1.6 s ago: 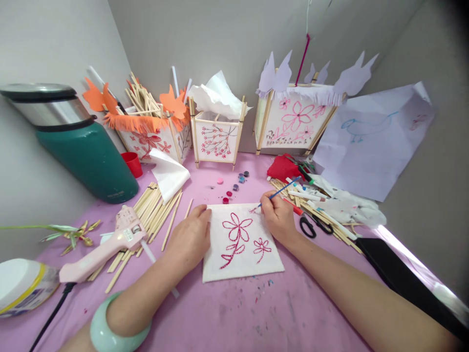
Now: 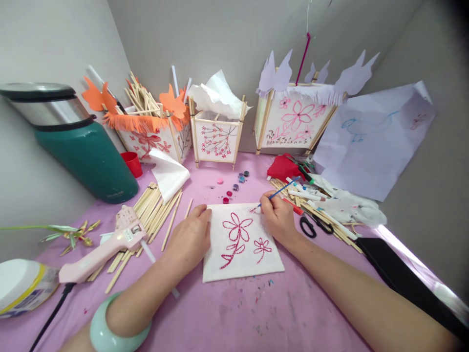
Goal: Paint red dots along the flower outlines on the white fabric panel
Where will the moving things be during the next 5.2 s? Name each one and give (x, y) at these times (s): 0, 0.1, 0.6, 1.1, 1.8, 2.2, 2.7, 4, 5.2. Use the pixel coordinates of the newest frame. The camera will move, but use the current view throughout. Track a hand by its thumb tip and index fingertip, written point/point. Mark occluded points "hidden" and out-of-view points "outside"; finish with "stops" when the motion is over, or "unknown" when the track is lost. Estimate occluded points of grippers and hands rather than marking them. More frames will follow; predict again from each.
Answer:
thin blue paintbrush: (275, 195) (278, 193) (269, 191) (248, 184) (243, 180) (276, 188) stops
right hand: (265, 198)/(262, 205) (267, 196)/(264, 203) (257, 193)/(254, 195) (236, 192)/(234, 198) (233, 188)/(232, 194) (266, 191)/(267, 200) (266, 196)/(266, 203) (263, 195)/(263, 202) (262, 196)/(262, 204)

